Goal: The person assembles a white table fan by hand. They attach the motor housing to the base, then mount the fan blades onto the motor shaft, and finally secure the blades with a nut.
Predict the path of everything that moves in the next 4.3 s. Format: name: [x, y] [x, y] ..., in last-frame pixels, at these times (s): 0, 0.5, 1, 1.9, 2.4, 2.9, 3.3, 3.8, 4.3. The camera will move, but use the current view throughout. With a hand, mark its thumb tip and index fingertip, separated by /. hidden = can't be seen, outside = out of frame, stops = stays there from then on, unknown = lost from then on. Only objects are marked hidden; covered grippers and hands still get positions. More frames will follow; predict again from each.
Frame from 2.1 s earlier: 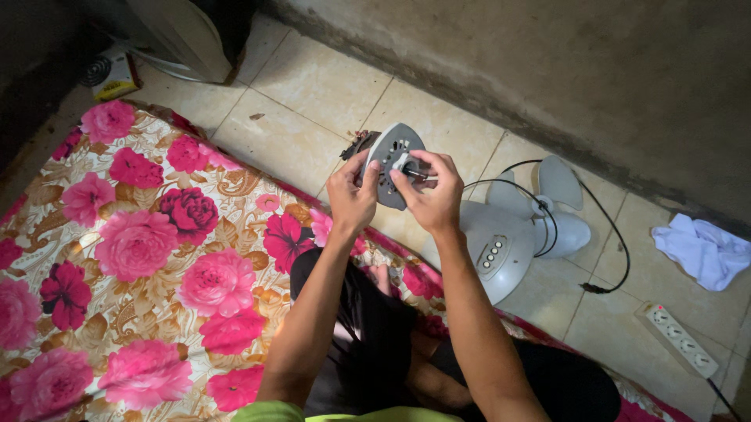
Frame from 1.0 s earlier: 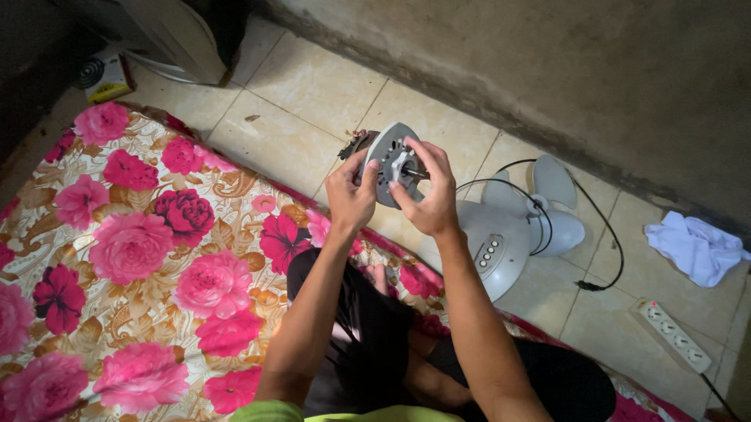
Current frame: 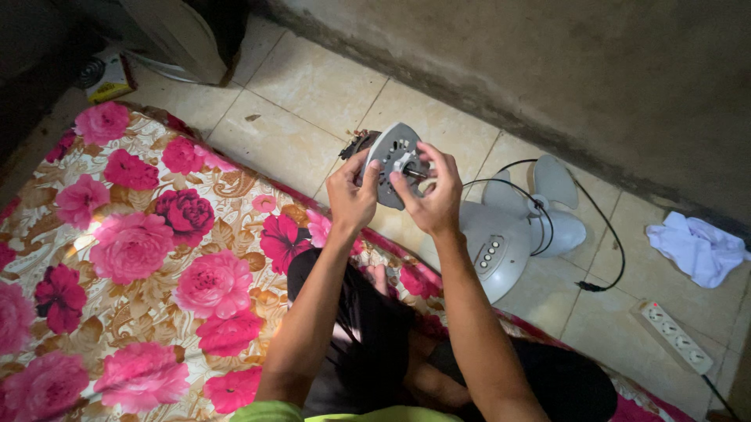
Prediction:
table fan body with motor: [388, 188] [389, 189] [389, 188] [401, 193] [406, 195] [408, 196] [408, 196] [408, 197] [415, 196]
white plastic lock nut ring: [406, 168] [407, 167] [406, 167] [466, 172] [493, 178] [484, 172] [455, 174] [464, 178] [516, 192]
right hand: [397, 179]/[419, 149] [394, 174]/[415, 150] [393, 176]/[414, 150] [475, 180]/[474, 152] [523, 183]/[490, 151] [475, 193]/[502, 146] [443, 195]/[474, 149] [451, 197]/[485, 152] [513, 202]/[533, 167]

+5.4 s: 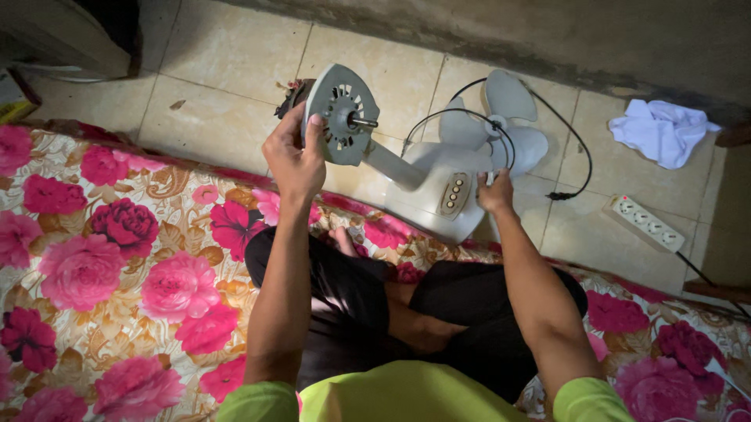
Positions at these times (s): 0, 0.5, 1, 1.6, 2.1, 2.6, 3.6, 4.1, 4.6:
table fan body with motor: [368, 150] [351, 142] [346, 106] [363, 92] [359, 95] [365, 113] stops
white plastic lock nut ring: [490, 178] [489, 163] [450, 161] [416, 168] [419, 162] [451, 164] [465, 217] [453, 216] [454, 213]
left hand: [314, 115]/[311, 102] [284, 108]/[287, 96] [280, 35]/[280, 18] [316, 26]/[322, 11] [325, 65]/[333, 50] [373, 168]/[373, 162] [465, 232]/[462, 211] [444, 213]/[446, 208] [450, 216]/[443, 204]
right hand: [478, 171]/[495, 171] [479, 159]/[495, 155] [427, 155]/[456, 147] [396, 163]/[403, 157] [429, 145]/[409, 153] [466, 152]/[460, 150] [484, 217]/[478, 197] [467, 204]/[466, 198] [470, 200]/[470, 194]

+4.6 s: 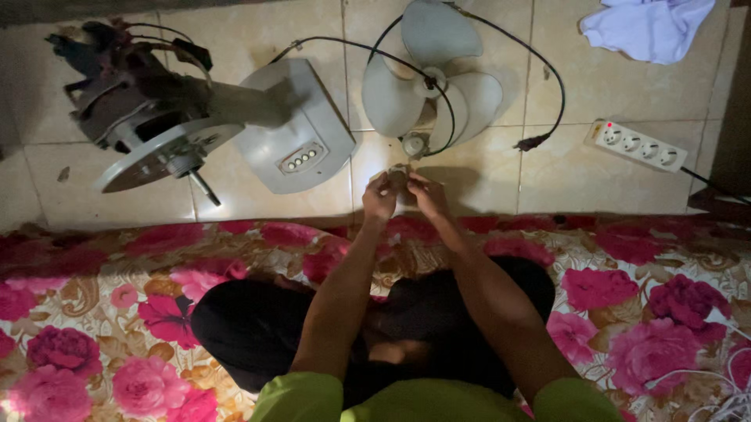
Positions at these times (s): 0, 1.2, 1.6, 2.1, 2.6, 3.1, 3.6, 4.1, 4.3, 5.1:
white plastic lock nut ring: [399, 178] [392, 182] [392, 182] [392, 182] [392, 182] [392, 182] [394, 172] [388, 169] [393, 153] [365, 152]
left hand: [396, 183]/[386, 170] [265, 249]/[292, 215] [289, 284]/[277, 232] [301, 270]/[289, 215] [297, 198]/[326, 174] [330, 182]/[354, 170] [328, 172]/[351, 163] [309, 172]/[333, 161] [302, 174]/[329, 160] [250, 198]/[295, 156]
right hand: [400, 170]/[401, 160] [432, 219]/[402, 193] [375, 258]/[382, 209] [368, 257]/[376, 204] [446, 177]/[416, 157] [386, 183]/[398, 159] [394, 190]/[385, 162] [378, 174]/[393, 149] [382, 152]/[390, 139] [393, 157]/[353, 127]

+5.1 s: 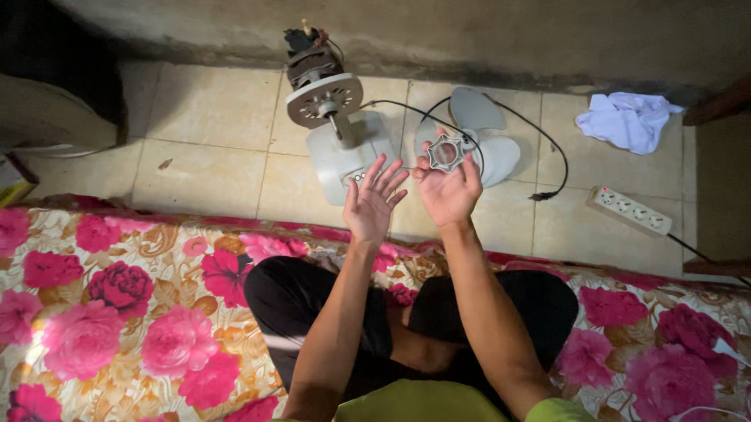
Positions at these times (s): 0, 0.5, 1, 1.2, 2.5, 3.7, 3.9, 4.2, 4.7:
table fan body with motor: [339, 124] [339, 124] [339, 124] [339, 124] [352, 118] [329, 138] [329, 139] [328, 142] [339, 144]
white plastic lock nut ring: [445, 154] [427, 173] [424, 159] [420, 157] hidden [360, 144] [360, 144] [392, 127] [407, 102]
left hand: [348, 178]/[384, 156] [344, 180]/[371, 160] [317, 132]/[271, 111] [311, 102]/[295, 81] [316, 101]/[306, 101] [276, 123]/[275, 127] [277, 123]/[275, 128] [276, 123]/[274, 128] [287, 123]/[284, 129]
right hand: [470, 154]/[441, 132] [404, 180]/[434, 146] [415, 169]/[429, 142] [427, 147]/[409, 144] [340, 136]/[345, 112] [347, 162]/[357, 140] [346, 161]/[358, 141] [373, 126]/[384, 123] [427, 90]/[400, 71]

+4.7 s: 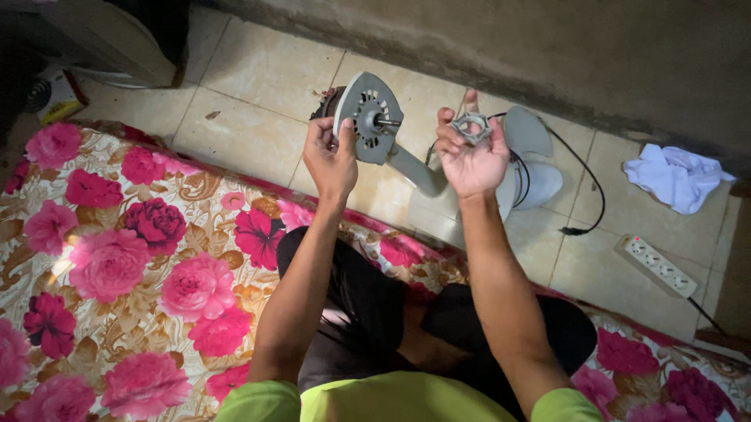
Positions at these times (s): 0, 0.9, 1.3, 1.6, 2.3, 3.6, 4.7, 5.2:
white plastic lock nut ring: [471, 128] [391, 127] stops
left hand: [347, 121]/[342, 126] [354, 127]/[348, 131] [358, 129]/[352, 127] [359, 130]/[353, 129] stops
right hand: [494, 121]/[472, 97] [389, 150]/[391, 111] [385, 149]/[380, 116] [381, 152]/[382, 115] [390, 157]/[383, 107] [382, 140]/[395, 105] [385, 147]/[391, 105] [383, 150]/[387, 109]

